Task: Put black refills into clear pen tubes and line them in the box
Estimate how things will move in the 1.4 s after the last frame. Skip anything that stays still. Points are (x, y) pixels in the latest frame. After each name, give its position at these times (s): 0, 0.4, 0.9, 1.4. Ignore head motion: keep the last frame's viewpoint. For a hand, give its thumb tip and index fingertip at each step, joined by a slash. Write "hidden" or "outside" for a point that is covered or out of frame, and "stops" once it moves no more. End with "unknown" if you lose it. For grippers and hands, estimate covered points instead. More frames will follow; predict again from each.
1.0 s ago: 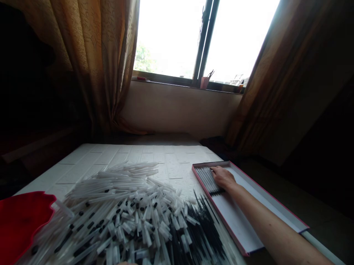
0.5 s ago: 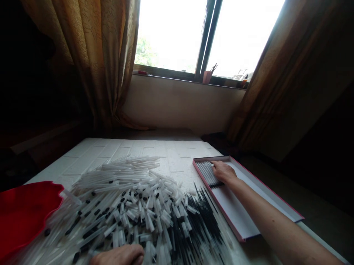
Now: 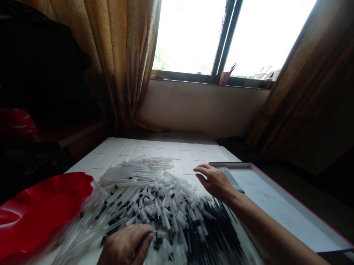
right hand: (198, 174)/(193, 172) (148, 186)/(150, 183) (145, 189)/(146, 182) (152, 175)/(151, 174)

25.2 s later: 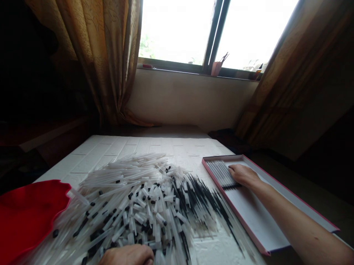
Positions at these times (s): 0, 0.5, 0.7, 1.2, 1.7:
right hand: (227, 173)/(228, 170) (220, 166)/(219, 165) (196, 170)/(193, 170) (138, 187)/(140, 182) (136, 187)/(138, 181)

